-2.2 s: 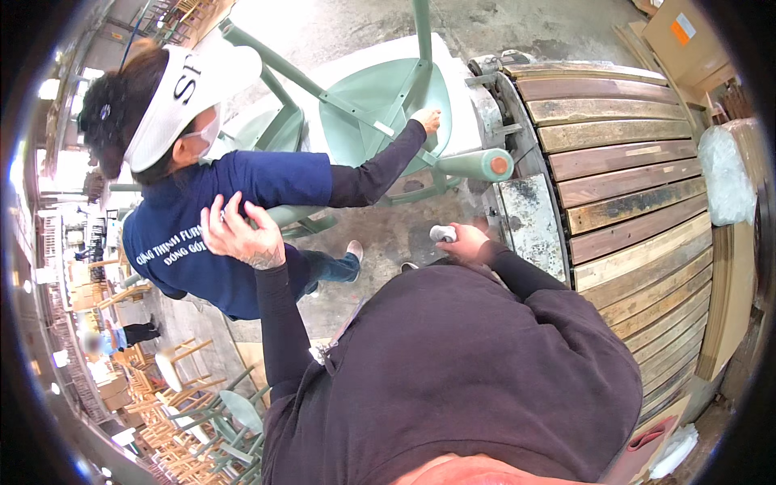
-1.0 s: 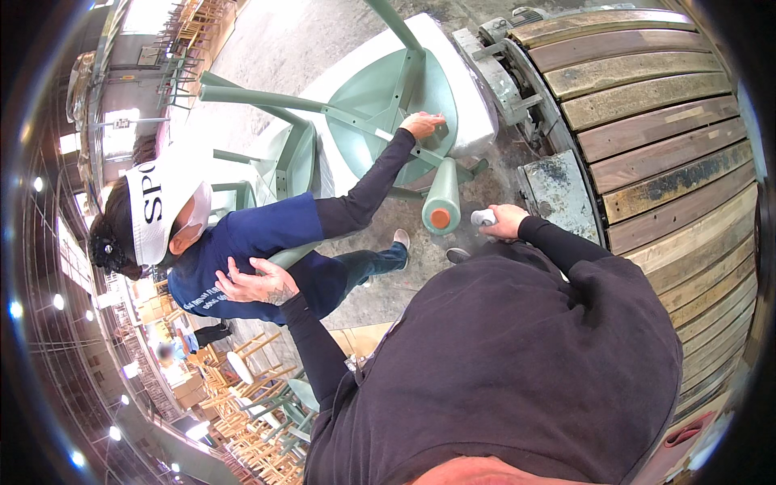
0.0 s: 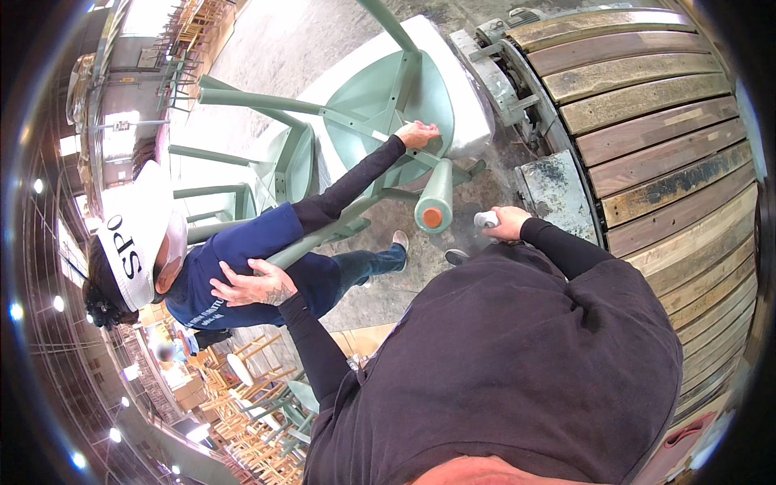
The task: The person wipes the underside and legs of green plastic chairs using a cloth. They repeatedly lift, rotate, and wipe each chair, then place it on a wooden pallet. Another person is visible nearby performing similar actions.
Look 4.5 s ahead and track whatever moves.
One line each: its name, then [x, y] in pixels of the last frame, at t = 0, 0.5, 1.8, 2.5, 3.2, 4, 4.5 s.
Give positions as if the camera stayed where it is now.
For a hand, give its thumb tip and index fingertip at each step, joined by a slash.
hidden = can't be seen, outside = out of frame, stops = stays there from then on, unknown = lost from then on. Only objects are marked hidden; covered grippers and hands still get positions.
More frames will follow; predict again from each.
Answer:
grey-white wiping cloth: [485, 219] [485, 216] [484, 214] [400, 202] [352, 112] [392, 132] [393, 120]
left hand: [245, 258]/[219, 261] [245, 253]/[220, 256] [247, 247]/[220, 249] [262, 234]/[237, 232] [289, 250]/[269, 234] [280, 250]/[265, 239] [276, 254]/[261, 241]
right hand: [482, 235]/[491, 219] [482, 232]/[491, 217] [482, 228]/[490, 213] [388, 184]/[391, 173] [356, 136]/[339, 115] [405, 135]/[396, 138] [410, 128]/[392, 114]

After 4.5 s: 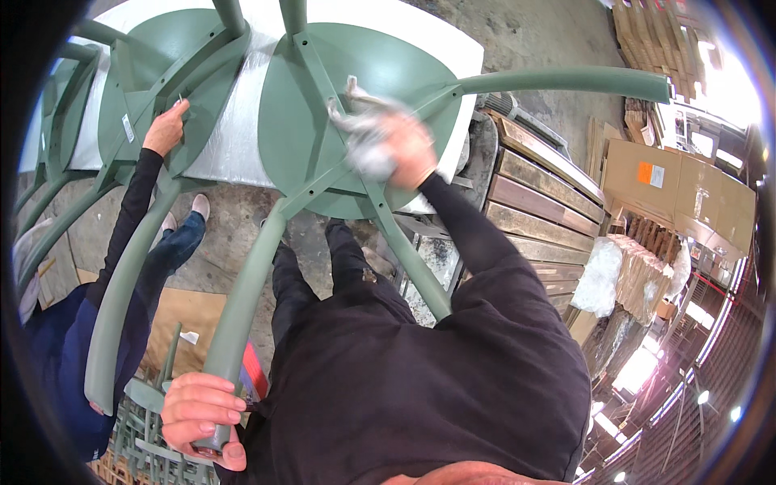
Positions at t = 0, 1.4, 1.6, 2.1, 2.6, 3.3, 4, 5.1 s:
grey-white wiping cloth: [367, 133] [305, 156] [291, 37] [314, 103] [320, 98] [276, 113] [290, 72] [366, 49]
left hand: [251, 444]/[207, 425] [257, 441]/[218, 420] [260, 454]/[230, 434] [254, 450]/[219, 425] [257, 456]/[210, 426] [258, 450]/[207, 418] [257, 451]/[207, 422] [234, 447]/[187, 405]
right hand: [377, 161]/[376, 130] [327, 177]/[314, 162] [313, 55]/[309, 47] [314, 108]/[320, 95] [325, 90]/[324, 77] [288, 113]/[286, 97] [290, 79]/[279, 70] [333, 88]/[341, 52]

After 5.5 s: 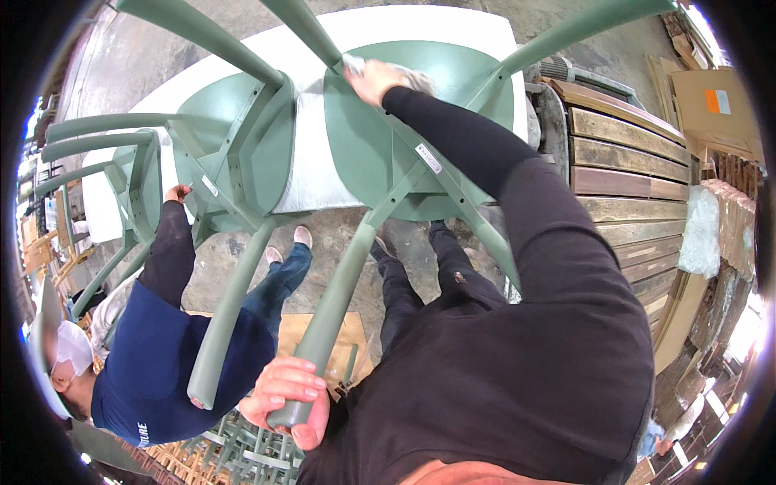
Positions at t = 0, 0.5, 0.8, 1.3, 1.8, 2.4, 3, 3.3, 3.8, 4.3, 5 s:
grey-white wiping cloth: [400, 75] [410, 89] [351, 73] [367, 45] [410, 45] [414, 96] [443, 97] [425, 112] [513, 85] [534, 85] [470, 112]
left hand: [305, 431]/[272, 399] [318, 432]/[278, 401] [318, 441]/[275, 405] [320, 440]/[281, 407] [319, 438]/[280, 405] [320, 437]/[281, 405] [310, 438]/[277, 402] [318, 438]/[278, 399] [295, 436]/[267, 393] [279, 429]/[251, 391] [283, 431]/[255, 392]
right hand: [339, 71]/[357, 78] [364, 87]/[371, 80] [360, 92]/[360, 73] [385, 56]/[378, 43] [431, 57]/[417, 48] [433, 99]/[416, 93] [466, 92]/[467, 85] [441, 131]/[438, 114] [509, 97]/[522, 86] [503, 101]/[514, 82] [481, 110]/[485, 110]

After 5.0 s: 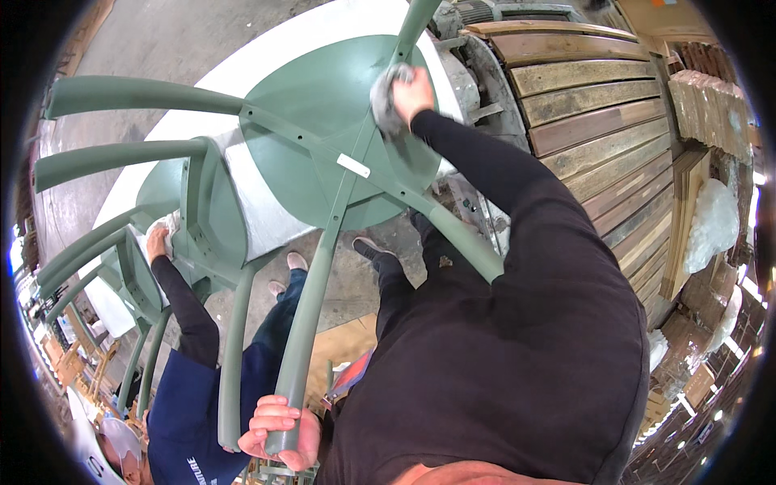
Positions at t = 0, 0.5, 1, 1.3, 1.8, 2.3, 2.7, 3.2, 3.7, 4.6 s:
grey-white wiping cloth: [387, 97] [366, 131] [404, 203] [398, 191] [376, 194] [348, 217] [298, 264] [308, 244] [320, 209] [275, 226]
left hand: [288, 458]/[258, 432] [292, 460]/[260, 436] [291, 465]/[258, 437] [299, 461]/[264, 436] [315, 442]/[273, 428] [322, 443]/[278, 430] [315, 472]/[282, 431] [300, 471]/[270, 437] [289, 474]/[283, 432] [290, 464]/[271, 420]
right hand: [396, 91]/[402, 89] [381, 140]/[390, 131] [411, 167]/[409, 146] [417, 200]/[407, 181] [409, 213]/[408, 208] [356, 191]/[336, 182] [331, 260]/[313, 245] [331, 230]/[323, 216] [318, 170]/[310, 165] [289, 215]/[292, 200]

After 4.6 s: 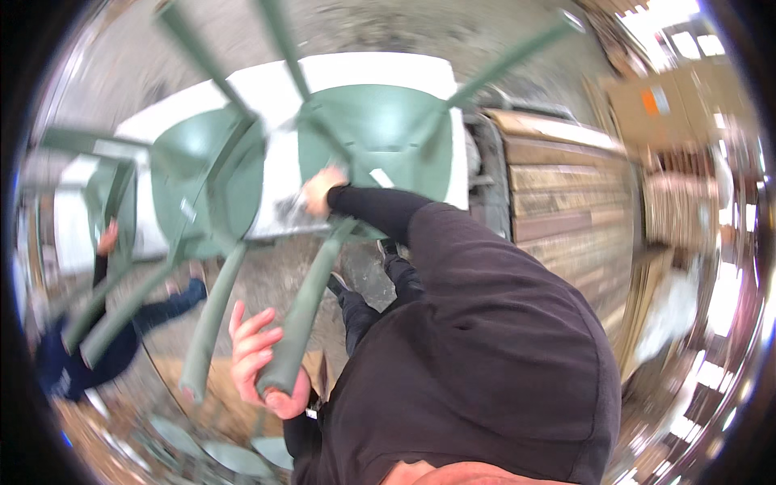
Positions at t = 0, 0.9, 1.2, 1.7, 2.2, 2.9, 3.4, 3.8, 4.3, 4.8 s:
grey-white wiping cloth: [303, 204] [287, 194] stops
green plastic chair: [378, 164] [378, 164] [404, 174] [421, 158] [438, 135] [576, 160] [664, 342] [651, 364] [649, 353] [650, 363]
left hand: [275, 401]/[269, 345] [320, 297]/[310, 295] [297, 274]/[290, 269] [652, 165]/[638, 162] [306, 258]/[269, 247] [289, 117]/[252, 52] unknown
right hand: [319, 201]/[325, 190] [347, 255]/[347, 242] [421, 328]/[424, 315] [397, 234]/[440, 164] [500, 101]/[504, 104] [689, 263]/[683, 263] [617, 381]/[621, 380] [603, 387]/[609, 382] [601, 369]/[608, 363] [601, 381]/[613, 362]

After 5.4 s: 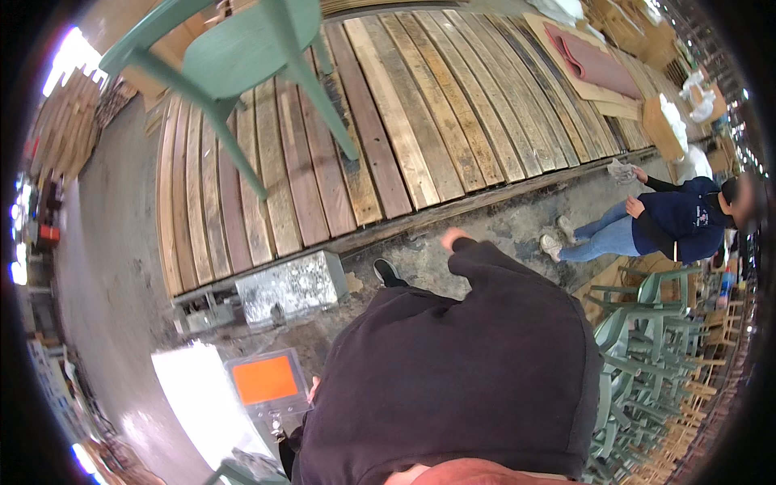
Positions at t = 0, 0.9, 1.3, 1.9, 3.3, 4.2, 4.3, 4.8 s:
grey-white wiping cloth: [257, 464] [257, 464] [257, 464] [262, 467] [284, 484] [208, 389] [207, 387] [232, 435]
green plastic chair: outside outside outside outside outside [200, 449] [199, 448] [200, 479]
left hand: [292, 355]/[297, 359] [268, 459]/[270, 442] outside outside outside outside outside outside
right hand: [441, 239]/[449, 247] [280, 358]/[267, 358] [262, 415]/[272, 406] [278, 454]/[269, 451] [282, 467]/[293, 469] [194, 357]/[203, 366] [192, 354]/[201, 364] [245, 413]/[241, 413]

